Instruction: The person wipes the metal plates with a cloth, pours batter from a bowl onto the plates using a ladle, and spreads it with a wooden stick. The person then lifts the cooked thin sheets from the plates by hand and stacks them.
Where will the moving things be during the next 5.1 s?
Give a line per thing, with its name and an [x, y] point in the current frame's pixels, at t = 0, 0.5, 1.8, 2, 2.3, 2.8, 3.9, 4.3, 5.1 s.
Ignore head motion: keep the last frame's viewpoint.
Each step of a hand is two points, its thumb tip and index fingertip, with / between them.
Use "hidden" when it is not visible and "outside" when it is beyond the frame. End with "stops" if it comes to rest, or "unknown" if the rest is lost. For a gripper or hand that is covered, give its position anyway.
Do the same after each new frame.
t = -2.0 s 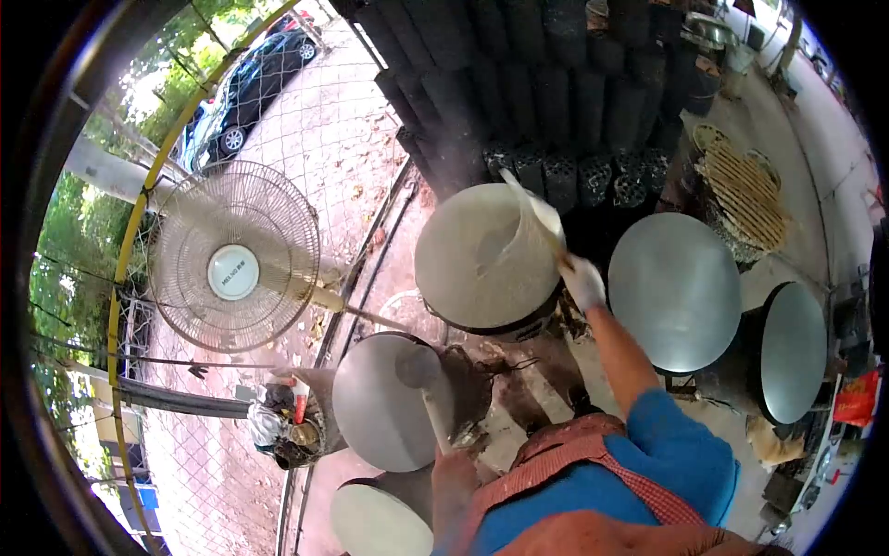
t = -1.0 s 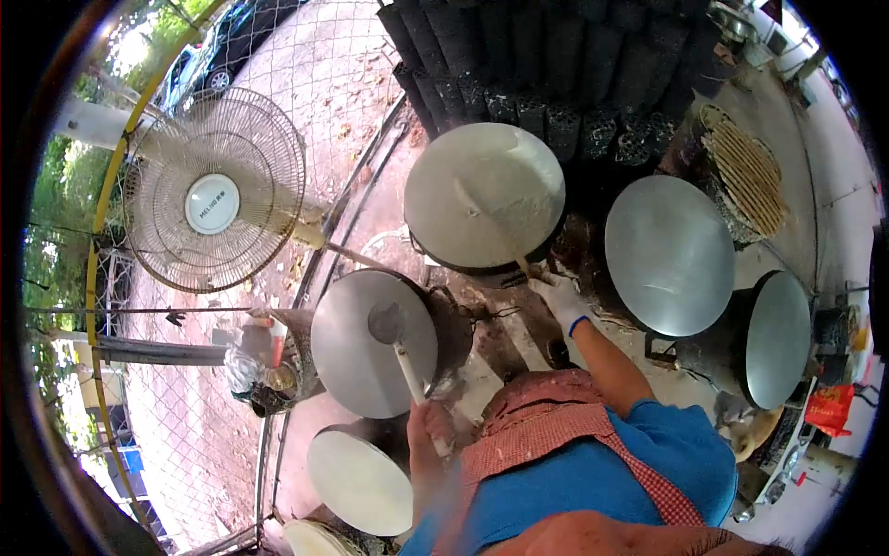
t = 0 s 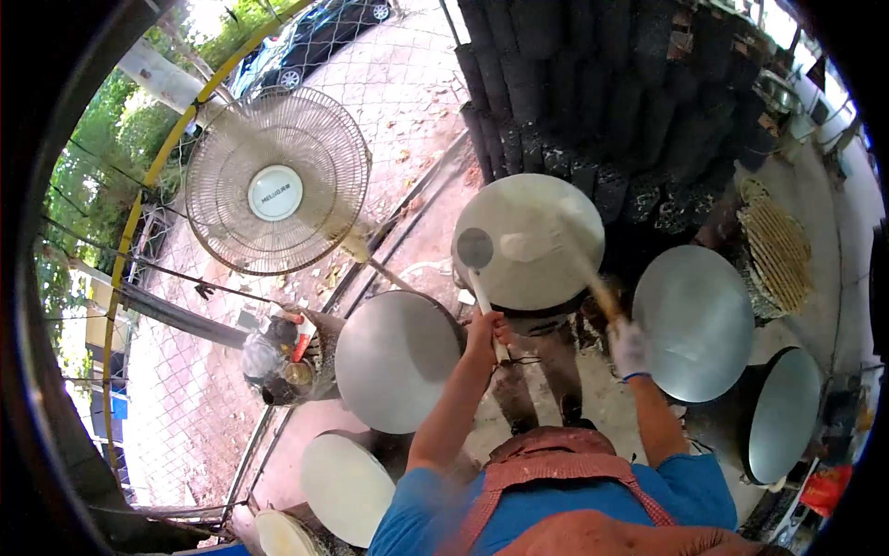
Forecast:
metal ladle with white handle: [478, 285] [472, 341] outside outside outside outside outside outside outside
long flat wooden stick: [592, 275] [541, 324] outside outside outside outside outside outside outside
thin round cooked sheet: hidden hidden outside outside outside outside [290, 555] stops
left hand: [498, 310]/[491, 314] [466, 374]/[483, 376] outside outside outside outside outside outside outside
right hand: [609, 331]/[615, 322] [577, 362]/[591, 349] outside outside outside outside outside outside outside

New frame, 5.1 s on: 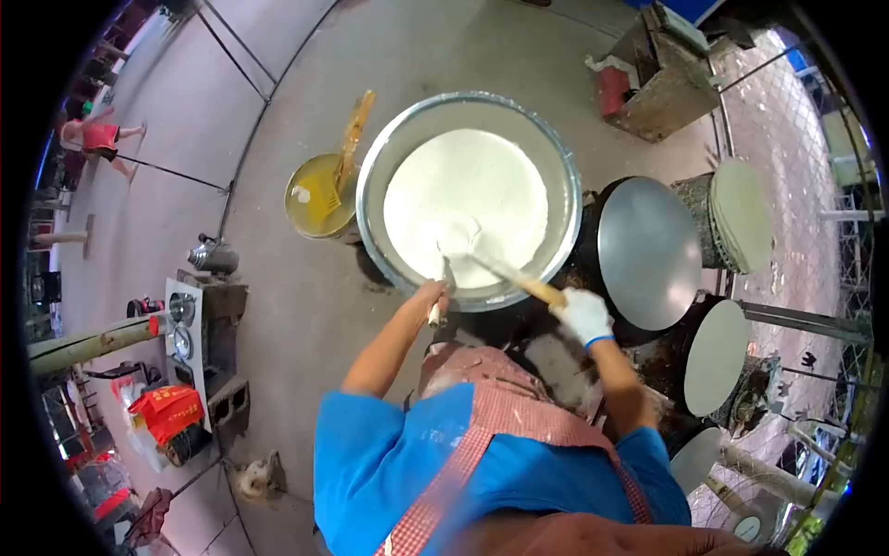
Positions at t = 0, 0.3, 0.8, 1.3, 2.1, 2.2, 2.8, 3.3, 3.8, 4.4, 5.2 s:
metal ladle with white handle: [447, 271] [459, 220] outside [618, 234] [673, 248] [670, 232] [627, 219] [571, 241] [567, 252] [537, 302] [524, 310]
long flat wooden stick: [517, 278] [562, 280] [667, 235] [629, 303] [691, 321] [695, 319] [695, 264] [691, 296] [672, 262] [696, 251] [682, 243]
left hand: [447, 276]/[447, 286] [448, 235]/[464, 242] [416, 74]/[406, 72] [576, 280]/[594, 270] [653, 267]/[661, 247] [646, 255]/[663, 233] [592, 250]/[610, 220] [531, 278]/[546, 249] [540, 299]/[543, 264] [536, 352]/[527, 328] [531, 360]/[525, 348]
right hand: [555, 306]/[568, 301] [579, 322]/[597, 308] [655, 264]/[672, 237] [621, 383]/[624, 368] [668, 372]/[676, 363] [671, 373]/[679, 364] [678, 311]/[680, 308] [665, 323]/[667, 317] [669, 318]/[668, 307] [695, 305]/[691, 296] [691, 299]/[686, 293]

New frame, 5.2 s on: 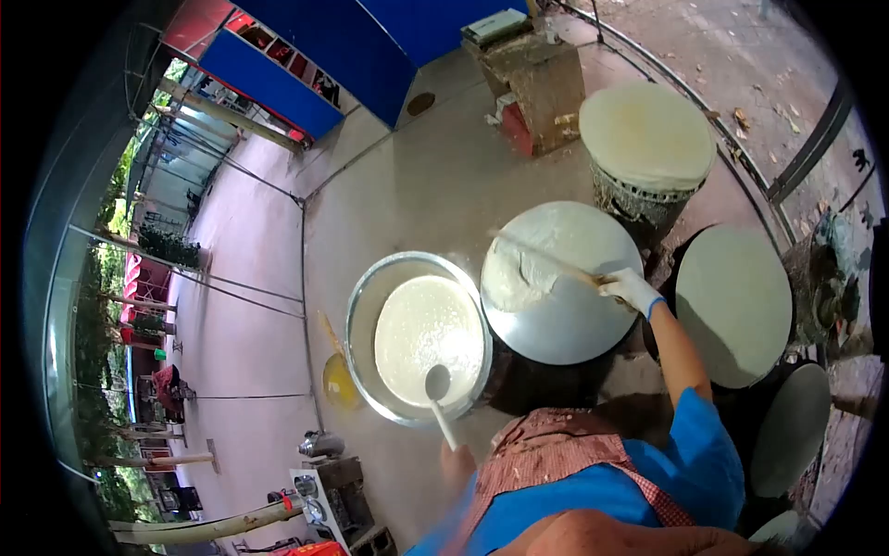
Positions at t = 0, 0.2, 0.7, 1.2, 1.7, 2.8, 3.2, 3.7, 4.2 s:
metal ladle with white handle: [439, 413] [436, 417] [434, 429] [430, 439] [414, 435] [433, 449] [465, 432] [460, 433] [433, 432]
long flat wooden stick: [550, 260] [551, 315] [579, 312] [530, 274] [628, 369] [574, 373] [608, 361] [580, 330] [609, 317]
left hand: [465, 446]/[458, 438] [466, 447]/[457, 441] [464, 457]/[456, 452] [459, 467]/[452, 460] [428, 464]/[424, 456] [434, 483]/[437, 486] [466, 464]/[460, 476] [456, 463]/[455, 471] [439, 459]/[435, 471]
right hand: [607, 298]/[603, 294] [613, 324]/[608, 319] [625, 312]/[619, 306] [602, 293]/[594, 287] [644, 443]/[647, 429] [588, 412]/[597, 401] [615, 405]/[623, 392] [601, 359]/[607, 351] [617, 372]/[626, 360]

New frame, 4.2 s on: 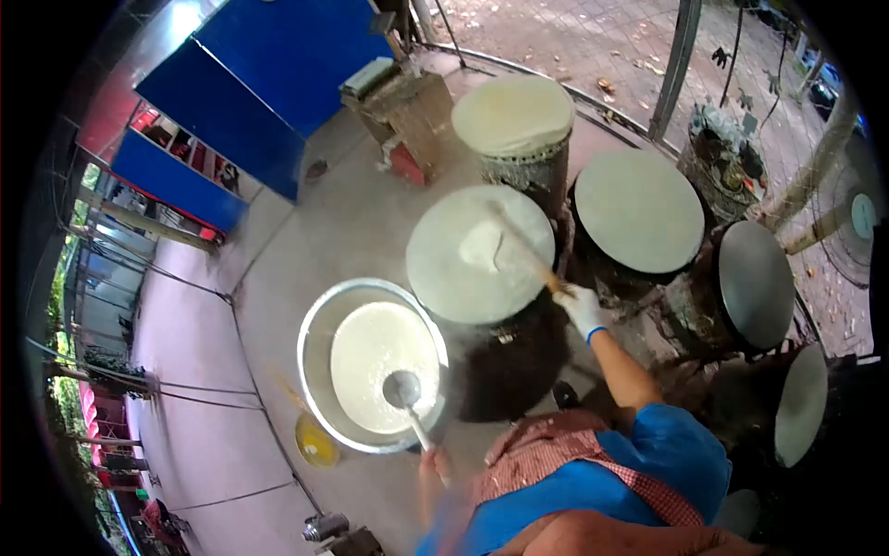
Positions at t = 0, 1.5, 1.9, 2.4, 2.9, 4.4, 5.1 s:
metal ladle with white handle: [414, 420] [442, 378] [377, 405] [362, 420] [140, 390] [763, 329] [770, 255]
long flat wooden stick: [528, 253] [457, 294] [412, 364] [393, 403] [214, 305] [758, 402] [804, 308]
left hand: [432, 446]/[433, 459] [442, 398]/[453, 384] [389, 422]/[393, 418] [364, 418]/[366, 423] [162, 414]/[161, 398] [749, 334]/[756, 346] [750, 265]/[766, 249]
right hand: [558, 294]/[561, 284] [532, 338]/[535, 314] [455, 367]/[464, 354] [430, 418]/[443, 405] [301, 357]/[301, 329] [746, 466]/[745, 470] [780, 354]/[780, 351]

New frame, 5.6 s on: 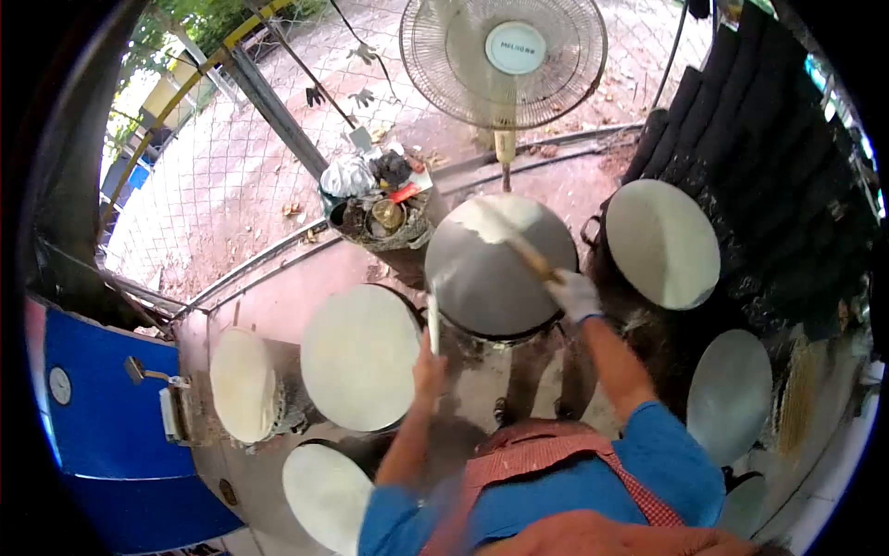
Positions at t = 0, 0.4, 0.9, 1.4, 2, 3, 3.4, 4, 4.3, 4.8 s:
metal ladle with white handle: [433, 317] [429, 348] [434, 367] [447, 390] [444, 403] [443, 437] [438, 448] [425, 461] [431, 474] [438, 457]
long flat wooden stick: [520, 246] [540, 254] [502, 245] [504, 271] [502, 254] [518, 289] [520, 294] [516, 348] [505, 355] [555, 323]
left hand: [442, 358]/[424, 332] [438, 399]/[422, 373] [453, 412]/[434, 394] [482, 428]/[462, 416] [479, 438]/[461, 428] [483, 461]/[464, 455] [477, 475]/[456, 466] [452, 502]/[438, 484] [456, 508]/[445, 496] [457, 496]/[454, 488]
right hand: [553, 285]/[555, 278] [559, 292]/[557, 287] [554, 286]/[549, 280] [563, 283]/[556, 276] [562, 263]/[555, 258] [578, 255]/[568, 254] [590, 262]/[583, 261] [556, 389]/[561, 379] [544, 385]/[549, 372] [577, 359]/[579, 348]

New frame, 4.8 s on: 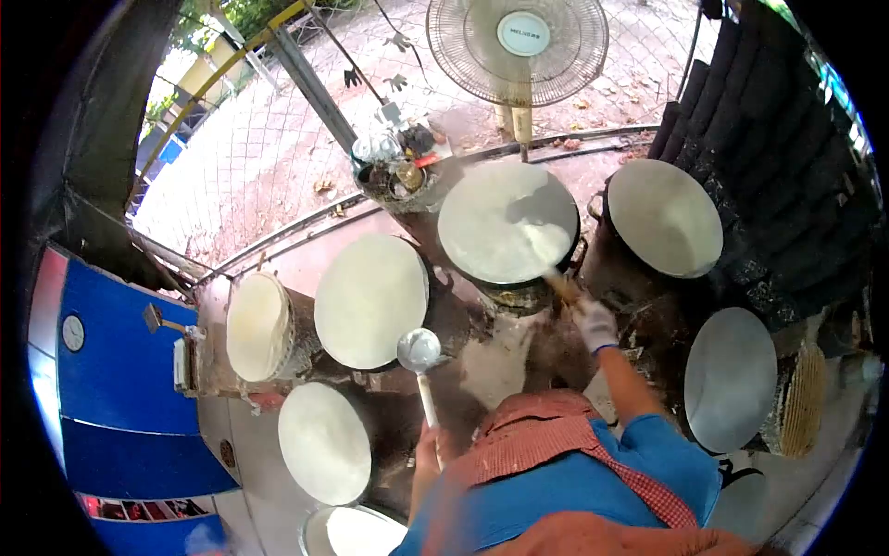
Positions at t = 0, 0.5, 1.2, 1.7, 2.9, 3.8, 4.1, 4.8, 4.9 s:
metal ladle with white handle: [424, 385] [446, 362] [451, 362] [433, 351] [474, 318] outside outside outside hidden
long flat wooden stick: [550, 271] [564, 218] [536, 241] [579, 206] [514, 290] [361, 541] outside outside outside
left hand: [437, 429]/[436, 420] [459, 399]/[454, 407] [461, 398]/[462, 405] [442, 382]/[448, 371] [473, 344]/[485, 335] outside outside outside unknown
right hand: [569, 307]/[573, 299] [581, 263]/[586, 258] [565, 253]/[566, 247] [588, 243]/[590, 243] [563, 338]/[570, 326] [392, 528]/[389, 514] outside/[392, 550] outside outside

